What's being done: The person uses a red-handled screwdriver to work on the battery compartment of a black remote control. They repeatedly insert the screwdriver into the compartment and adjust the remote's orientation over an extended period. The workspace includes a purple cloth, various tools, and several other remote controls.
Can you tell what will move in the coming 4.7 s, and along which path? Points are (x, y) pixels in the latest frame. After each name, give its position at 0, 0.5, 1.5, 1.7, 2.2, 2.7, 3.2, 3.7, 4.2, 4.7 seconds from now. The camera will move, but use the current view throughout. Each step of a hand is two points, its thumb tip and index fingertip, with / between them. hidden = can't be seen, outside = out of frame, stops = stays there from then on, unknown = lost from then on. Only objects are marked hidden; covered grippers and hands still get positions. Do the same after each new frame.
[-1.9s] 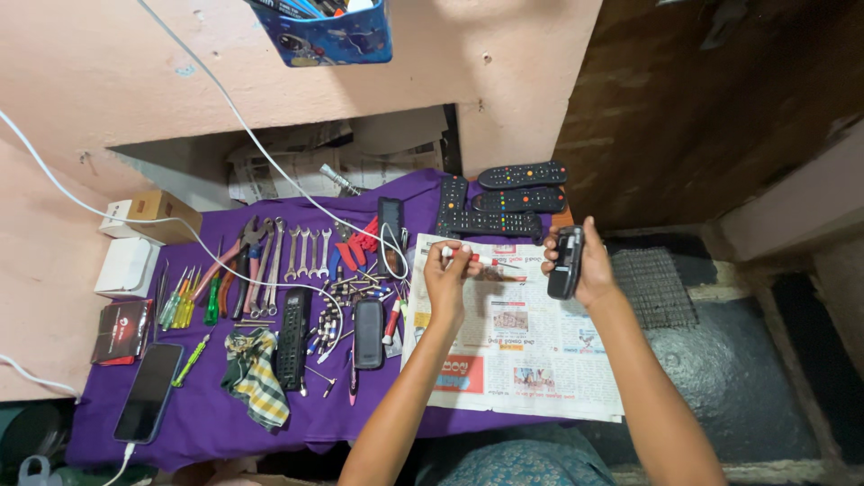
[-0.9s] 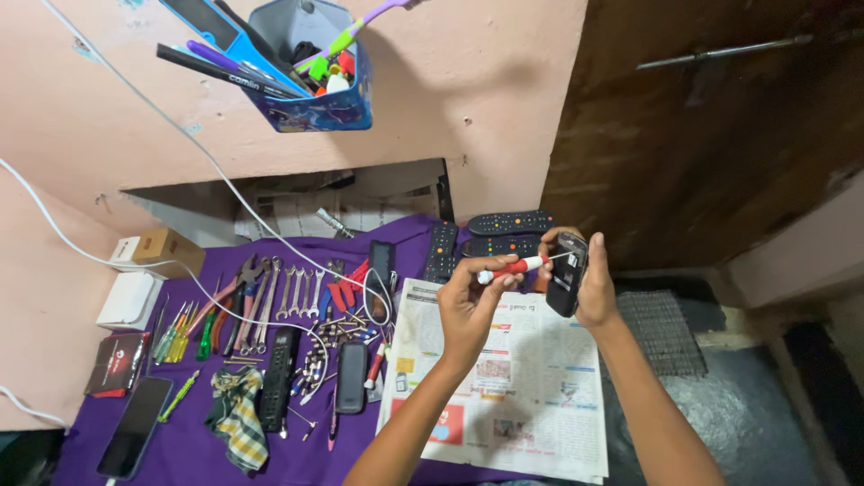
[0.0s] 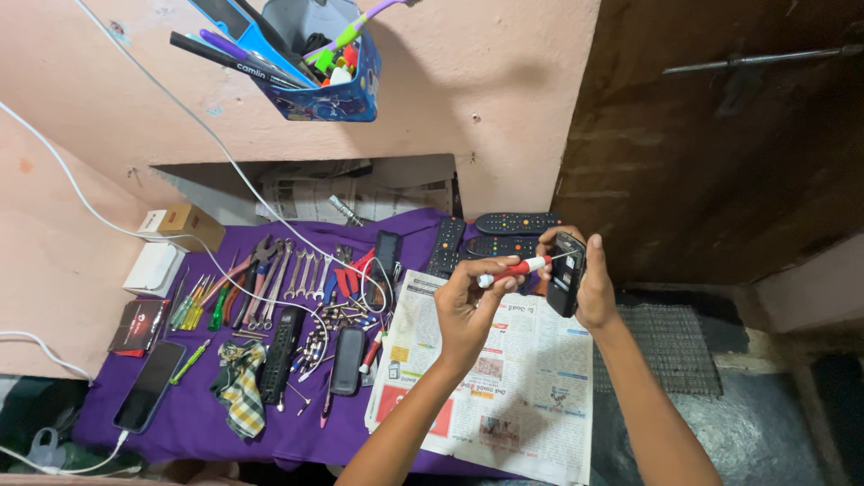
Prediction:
red and white screwdriver: (521, 269) (516, 272) (527, 265) (522, 263) (514, 264) (517, 263) (516, 268) (516, 273) (508, 269) (504, 273)
left hand: (507, 280)/(501, 271) (504, 285)/(497, 276) (497, 287)/(516, 256) (507, 276)/(513, 254) (510, 286)/(511, 258) (517, 273)/(500, 264) (517, 281)/(505, 266) (503, 279)/(504, 270) (514, 282)/(497, 251) (491, 281)/(479, 277)
right hand: (598, 232)/(548, 242) (591, 234)/(539, 243) (586, 232)/(540, 240) (583, 231)/(543, 240) (583, 230)/(545, 237) (587, 233)/(547, 239) (582, 233)/(544, 240) (586, 235)/(545, 239) (582, 237)/(544, 242) (580, 245)/(543, 251)

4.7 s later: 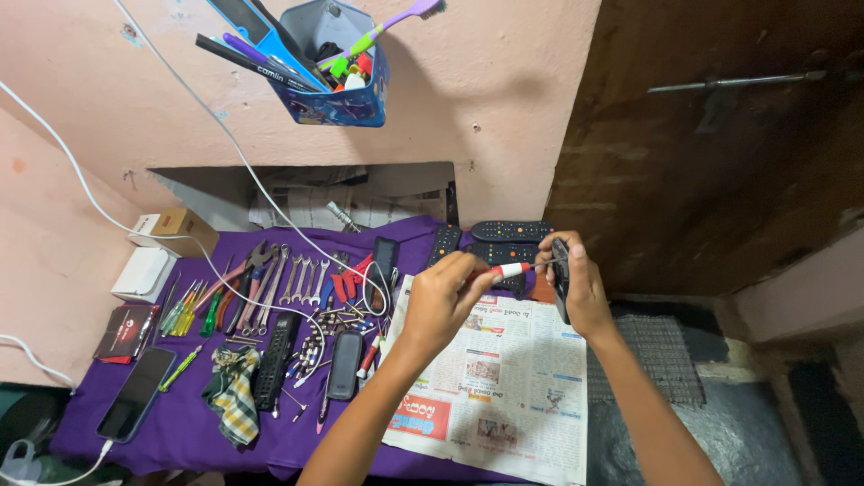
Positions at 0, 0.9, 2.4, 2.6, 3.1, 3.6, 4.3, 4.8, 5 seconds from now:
red and white screwdriver: (508, 270) (481, 309) (480, 314) (482, 316) (482, 319) (478, 319) (476, 322) (460, 333) (452, 335)
black remote with open battery compartment: (560, 279) (533, 325) (530, 337) (532, 338) (531, 339) (528, 339) (528, 341) (528, 334) (528, 332)
left hand: (495, 278)/(483, 274) (470, 317)/(463, 303) (473, 324)/(461, 303) (470, 325)/(463, 313) (471, 325)/(460, 319) (468, 326)/(457, 321) (468, 321)/(460, 326) (452, 333)/(443, 339) (444, 333)/(436, 341)
right hand: (579, 245)/(543, 251) (544, 290)/(519, 299) (542, 300)/(517, 311) (543, 299)/(518, 310) (540, 300)/(516, 313) (537, 301)/(514, 313) (536, 301)/(513, 316) (524, 312)/(523, 322) (532, 308)/(524, 323)

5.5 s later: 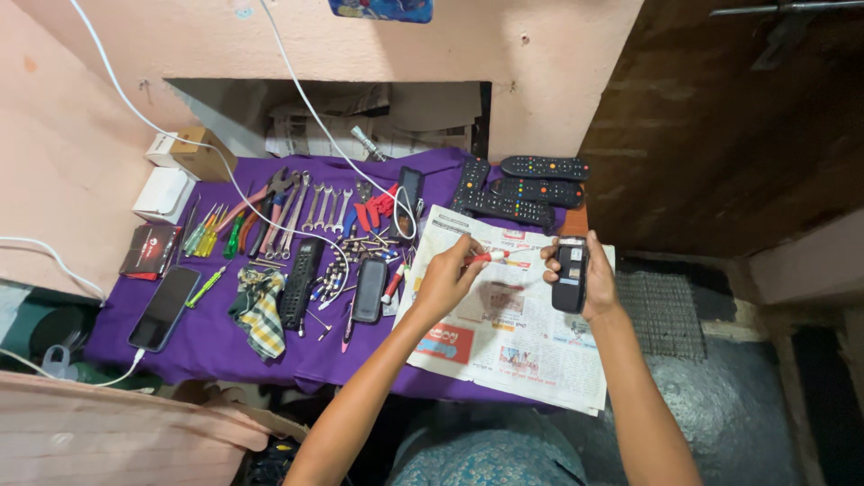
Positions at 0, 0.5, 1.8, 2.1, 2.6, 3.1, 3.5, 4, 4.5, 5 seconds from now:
red and white screwdriver: (491, 255) (497, 227) (487, 204) (494, 200) (528, 200) (547, 214) (552, 213) (541, 219) stops
black remote with open battery compartment: (570, 274) (559, 254) (535, 231) (538, 232) (568, 225) (583, 238) stops
left hand: (486, 261)/(477, 252) (487, 238)/(487, 223) (463, 225)/(473, 205) (474, 221)/(482, 204) (517, 219)/(514, 200) (546, 220)/(523, 226) (529, 232)/(540, 215) (546, 219)/(519, 229) (523, 229)/(526, 220) (544, 234)/(529, 205)
right hand: (594, 230)/(556, 244) (590, 212)/(546, 221) (558, 195)/(529, 201) (560, 198)/(532, 202) (599, 188)/(558, 193) (606, 200)/(570, 202) (614, 201)/(573, 206) (607, 206)/(571, 209) (609, 203)/(572, 208) (614, 201)/(574, 207)

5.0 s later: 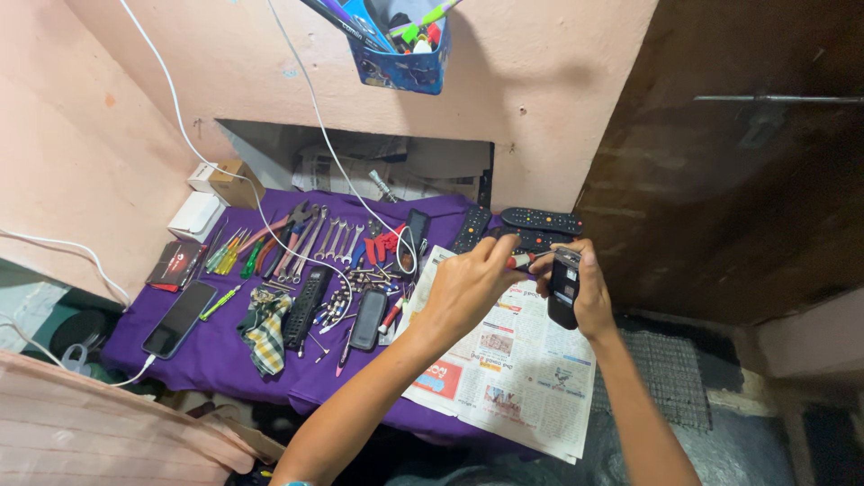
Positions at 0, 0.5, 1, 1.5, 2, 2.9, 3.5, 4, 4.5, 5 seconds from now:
red and white screwdriver: (520, 261) (530, 259) (538, 267) (549, 266) (541, 273) (550, 267) (552, 271) (559, 267) stops
black remote with open battery compartment: (563, 288) (567, 288) (579, 288) (586, 290) (585, 291) (583, 289) (586, 288) stops
left hand: (521, 275)/(509, 248) (533, 264)/(512, 264) (543, 284)/(531, 259) (541, 273)/(534, 270) (547, 279)/(542, 263) (537, 284)/(540, 278) (544, 287)/(534, 279) (536, 291)/(551, 260) (543, 293)/(556, 260) (543, 292)/(556, 259)
right hand: (591, 252)/(556, 255) (595, 252)/(560, 255) (609, 254)/(571, 256) (616, 256)/(578, 254) (619, 262)/(577, 259) (621, 265)/(576, 258) (625, 265)/(579, 257) (642, 260)/(587, 253) (638, 262)/(585, 255) (635, 264)/(583, 257)

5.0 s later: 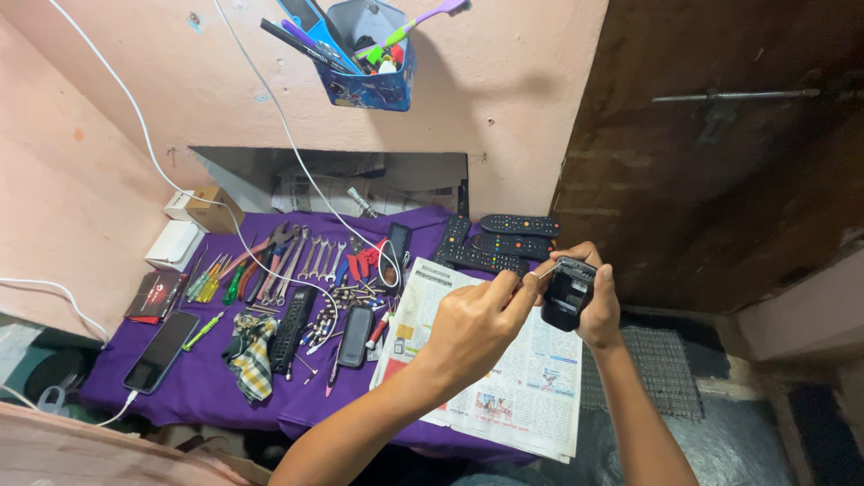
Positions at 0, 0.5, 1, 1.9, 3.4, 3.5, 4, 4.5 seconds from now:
red and white screwdriver: (539, 278) (539, 277) (536, 268) (523, 261) (511, 265) (504, 266) (516, 267) (521, 270)
black remote with open battery compartment: (568, 294) (567, 294) (564, 290) (559, 285) (555, 283) (552, 283) (557, 286) (561, 289)
left hand: (521, 303)/(530, 269) (529, 300)/(530, 271) (531, 292)/(524, 273) (502, 276)/(516, 253) (508, 267)/(506, 274) (505, 258)/(506, 277) (518, 269)/(510, 266) (519, 273)/(510, 269)
right hand: (608, 266)/(559, 263) (606, 265)/(560, 262) (597, 263)/(555, 258) (578, 265)/(553, 253) (569, 260)/(550, 252) (564, 263)/(548, 256) (578, 259)/(555, 257) (575, 271)/(558, 265)

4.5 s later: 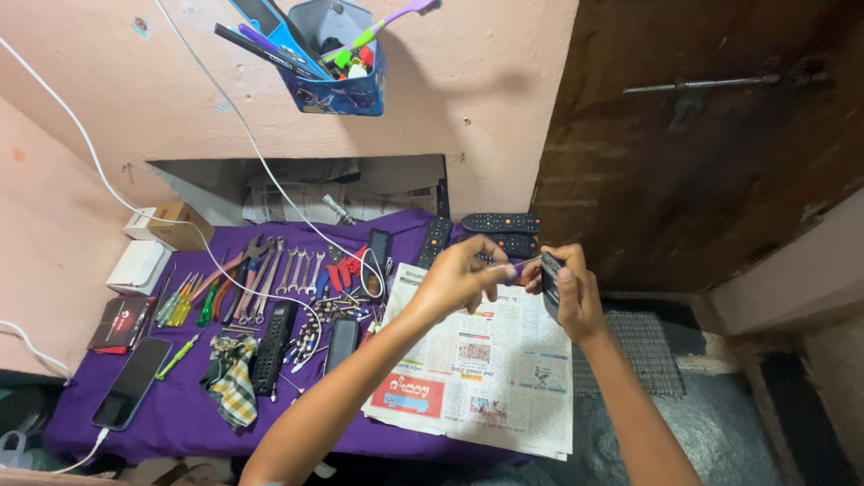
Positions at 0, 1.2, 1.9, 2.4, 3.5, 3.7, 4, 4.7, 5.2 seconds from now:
red and white screwdriver: (510, 270) (516, 267) (474, 306) (463, 307) (466, 311) (465, 311) (465, 314) (464, 322) (462, 335)
black remote with open battery compartment: (551, 286) (558, 284) (516, 321) (510, 324) (512, 324) (511, 325) (509, 324) (511, 327) hidden
left hand: (508, 273)/(499, 270) (518, 272)/(504, 270) (470, 306)/(469, 313) (466, 310)/(462, 304) (471, 315)/(460, 311) (469, 316)/(456, 308) (472, 316)/(458, 316) (475, 327)/(456, 317) (468, 333)/(459, 340)
right hand: (564, 268)/(546, 262) (583, 264)/(554, 253) (518, 288)/(503, 295) (513, 290)/(499, 300) (517, 290)/(502, 301) (515, 290)/(500, 301) (513, 290)/(499, 300) (509, 293)/(496, 304) (492, 309)/(495, 321)

